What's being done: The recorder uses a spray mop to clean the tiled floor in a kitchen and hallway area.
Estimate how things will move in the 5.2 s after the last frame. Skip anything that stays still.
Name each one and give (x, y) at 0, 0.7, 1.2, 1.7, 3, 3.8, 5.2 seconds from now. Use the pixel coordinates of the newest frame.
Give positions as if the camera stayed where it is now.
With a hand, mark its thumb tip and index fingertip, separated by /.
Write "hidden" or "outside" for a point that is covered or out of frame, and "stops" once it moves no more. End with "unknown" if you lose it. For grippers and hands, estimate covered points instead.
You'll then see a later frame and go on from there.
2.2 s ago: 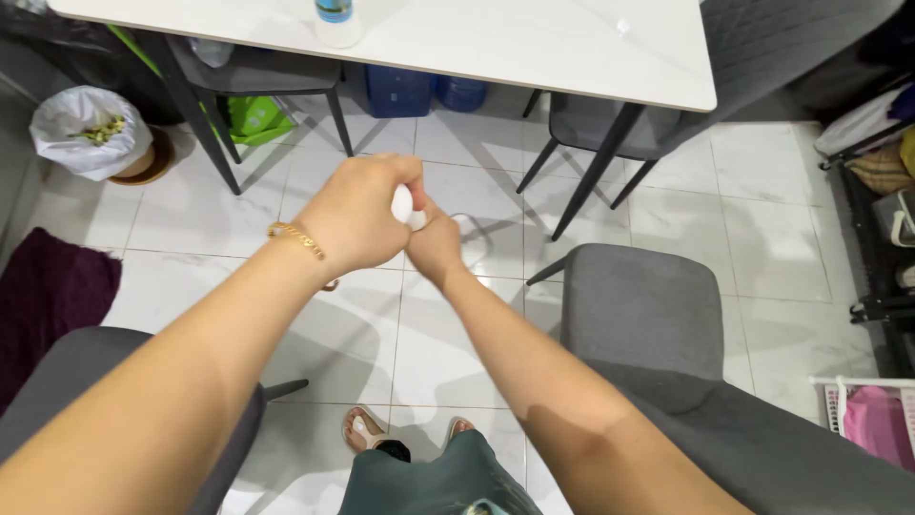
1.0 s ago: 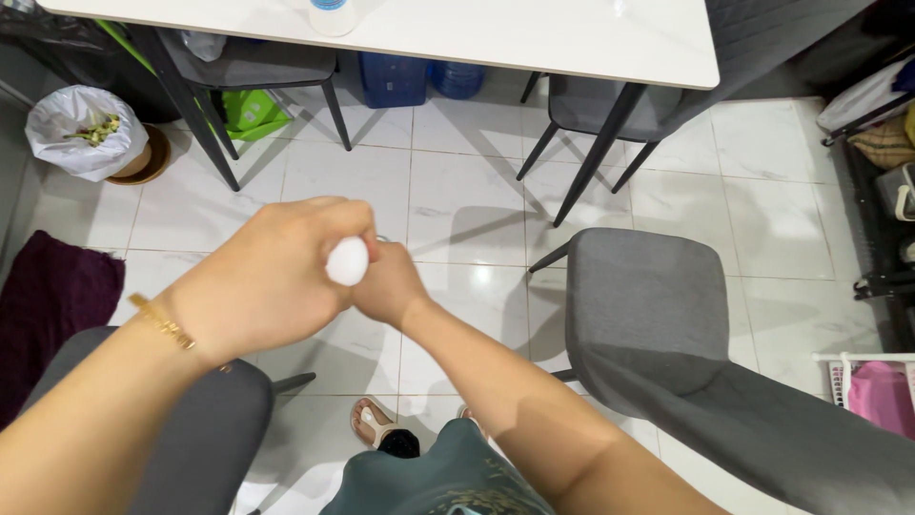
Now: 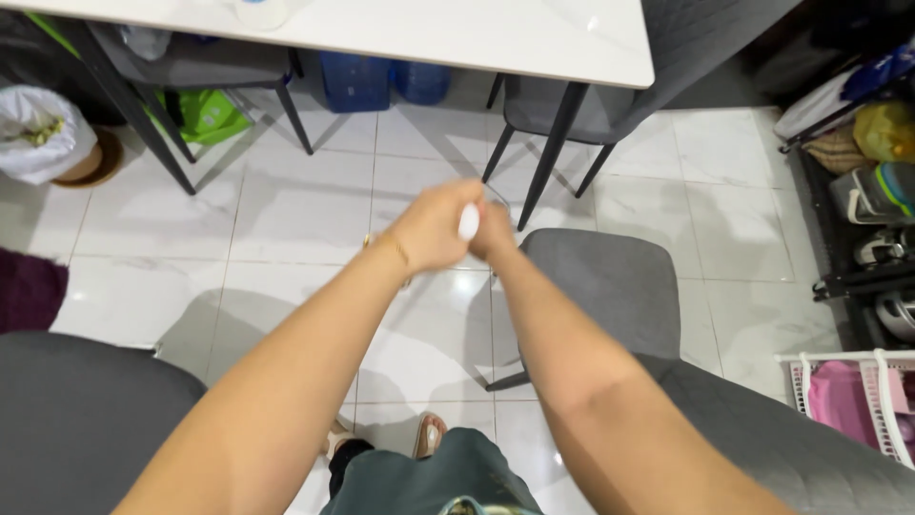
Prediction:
white flat mop: (473, 220) (369, 263) (344, 274) (479, 306) (319, 334) (201, 298) (337, 274)
grey upholstered chair: (636, 343) (636, 343) (636, 343) (636, 343) (560, 344) (462, 293) (463, 232)
left hand: (464, 231)/(477, 215) (378, 279)/(377, 243) (391, 221)/(381, 168) (577, 279)/(582, 237) (455, 300)/(459, 272) (308, 251)/(305, 231) (420, 232)/(413, 214)
right hand: (452, 229)/(462, 213) (340, 283)/(355, 281) (461, 289)/(461, 285) (574, 318)/(576, 312) (492, 368)/(490, 364) (336, 330)/(340, 325) (527, 267)/(526, 245)

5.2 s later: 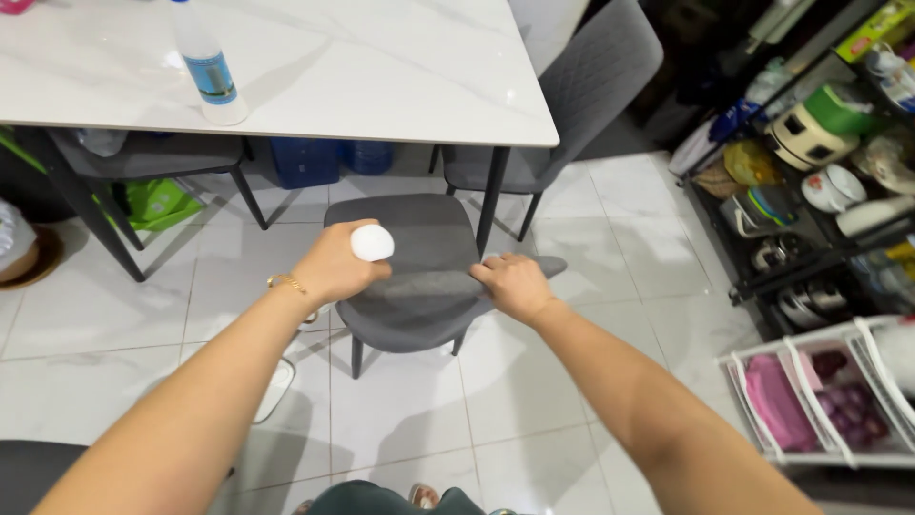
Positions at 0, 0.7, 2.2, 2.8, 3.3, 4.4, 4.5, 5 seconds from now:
white flat mop: (317, 315) (324, 257) (296, 228) (223, 279) (78, 420) outside outside (38, 443)
grey upholstered chair: (422, 279) (408, 230) (404, 196) (392, 194) stops
grey upholstered chair: (36, 475) (36, 475) (36, 475) (36, 475) (36, 475) outside outside outside
left hand: (387, 270)/(379, 256) (369, 181)/(358, 171) (329, 138)/(321, 120) (190, 220)/(135, 188) outside outside outside outside
right hand: (482, 295)/(478, 275) (426, 211)/(429, 192) (359, 204)/(334, 152) (184, 236)/(187, 203) outside outside outside outside

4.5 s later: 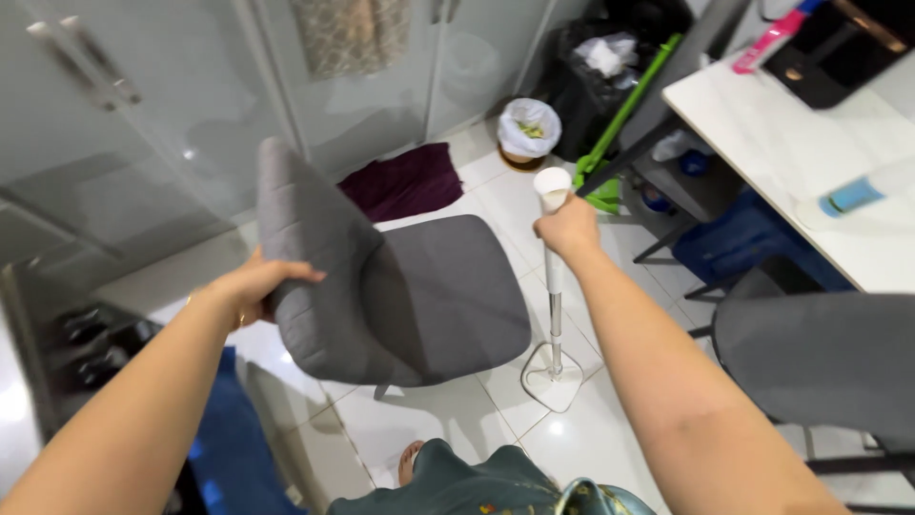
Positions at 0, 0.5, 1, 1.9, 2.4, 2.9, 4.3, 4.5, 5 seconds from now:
white flat mop: (553, 282) (616, 292) (678, 333) (734, 311) (790, 317) (794, 328) (809, 300) (803, 298) (796, 296)
grey upholstered chair: (375, 293) (454, 271) (479, 256) (626, 243) (665, 228) (666, 249) stops
left hand: (320, 277)/(286, 235) (435, 237)/(391, 184) (435, 228)/(425, 181) (650, 221)/(590, 189) (733, 226)/(662, 197) (710, 217)/(653, 174) (897, 202)/(896, 136) (891, 181)/(892, 158) (866, 205)/(872, 179)
right hand: (538, 227)/(552, 202) (613, 235)/(635, 215) (679, 271)/(706, 254) (755, 265)/(773, 260) (812, 288)/(818, 284) (815, 293)/(820, 290) (822, 276)/(829, 277) (819, 278)/(826, 279) (812, 276)/(821, 276)

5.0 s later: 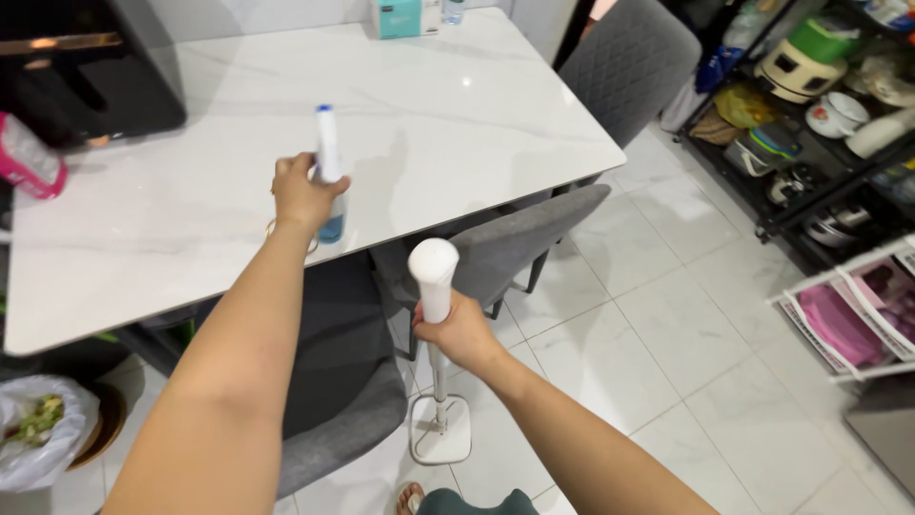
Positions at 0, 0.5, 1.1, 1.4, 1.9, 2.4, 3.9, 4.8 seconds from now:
white flat mop: (437, 358) (467, 349) (555, 352) (621, 362) (731, 379) (773, 390) (724, 261) (828, 297)
spray bottle with blue label: (330, 183) (422, 283) (597, 330) (665, 328) (749, 358) (773, 363) (740, 215) (849, 255)
left hand: (346, 185)/(315, 161) (447, 268)/(443, 255) (664, 330)/(613, 303) (720, 338)/(684, 308) (807, 366)/(775, 338) (824, 386)/(797, 367) (788, 219)/(765, 202) (890, 262)/(869, 251)
right hand: (418, 327)/(420, 314) (457, 380)/(455, 358) (506, 382)/(499, 365) (565, 388)/(561, 372) (679, 405)/(673, 377) (724, 412)/(730, 396) (672, 295)/(676, 282) (770, 327)/(777, 320)

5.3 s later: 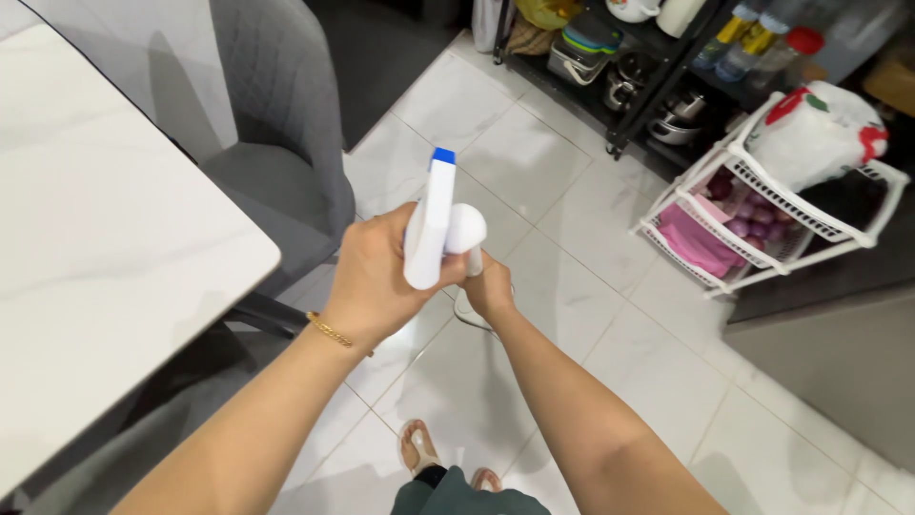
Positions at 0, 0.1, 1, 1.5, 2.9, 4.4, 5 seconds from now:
white flat mop: (473, 260) (445, 240) (464, 218) (609, 203) hidden (544, 32) outside
spray bottle with blue label: (425, 250) (382, 217) (399, 174) (588, 147) outside outside outside
left hand: (464, 258)/(440, 238) (426, 231)/(403, 212) (443, 186)/(416, 161) (622, 160)/(601, 143) outside outside outside
right hand: (458, 273)/(457, 260) (438, 260)/(435, 241) (457, 254)/(458, 226) (588, 243)/(590, 219) (436, 81)/(436, 67) (539, 78)/(537, 71) (424, 54)/(417, 49)

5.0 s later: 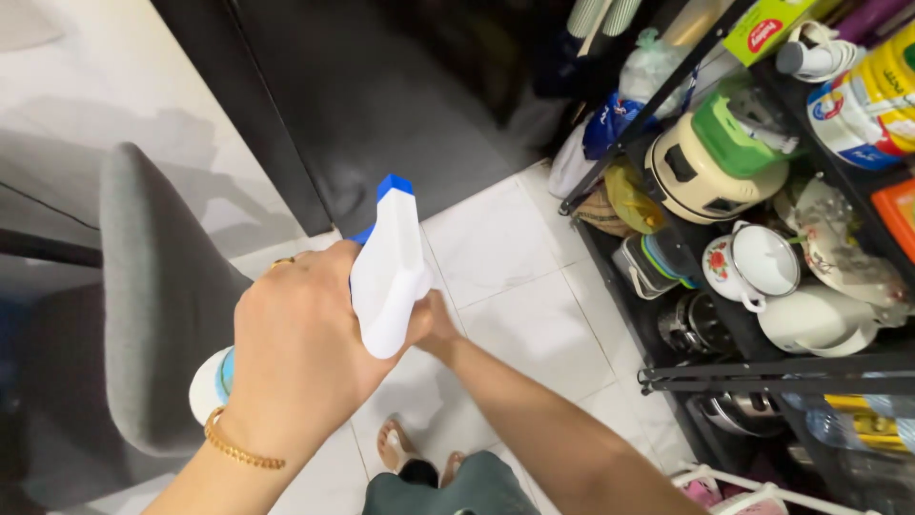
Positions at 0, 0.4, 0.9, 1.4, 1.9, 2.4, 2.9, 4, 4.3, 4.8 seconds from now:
white flat mop: (423, 283) (441, 257) (461, 227) (517, 205) (531, 194) (436, 186) (312, 185) (247, 217) (233, 227) (252, 278)
spray bottle with blue label: (365, 293) (327, 261) (442, 211) (496, 208) (520, 201) (399, 162) (257, 175) (199, 203) (173, 223) (175, 269)
dark glossy door: (393, 93) (393, 93) (393, 93) (393, 93) (393, 93) (393, 93) (393, 93) outside (418, 12) (438, 97)
left hand: (423, 309)/(366, 292) (373, 273)/(325, 259) (491, 221)/(456, 196) (536, 201)/(506, 197) (542, 200)/(518, 194) (445, 166)/(404, 157) (303, 169)/(259, 172) (241, 122)/(193, 112) (200, 134)/(160, 129) (207, 181)/(159, 173)
right hand: (403, 308)/(401, 293) (360, 294)/(359, 277) (446, 261)/(441, 244) (513, 225)/(511, 217) (528, 207)/(523, 202) (428, 216)/(424, 201) (290, 249)/(289, 236) outside outside outside

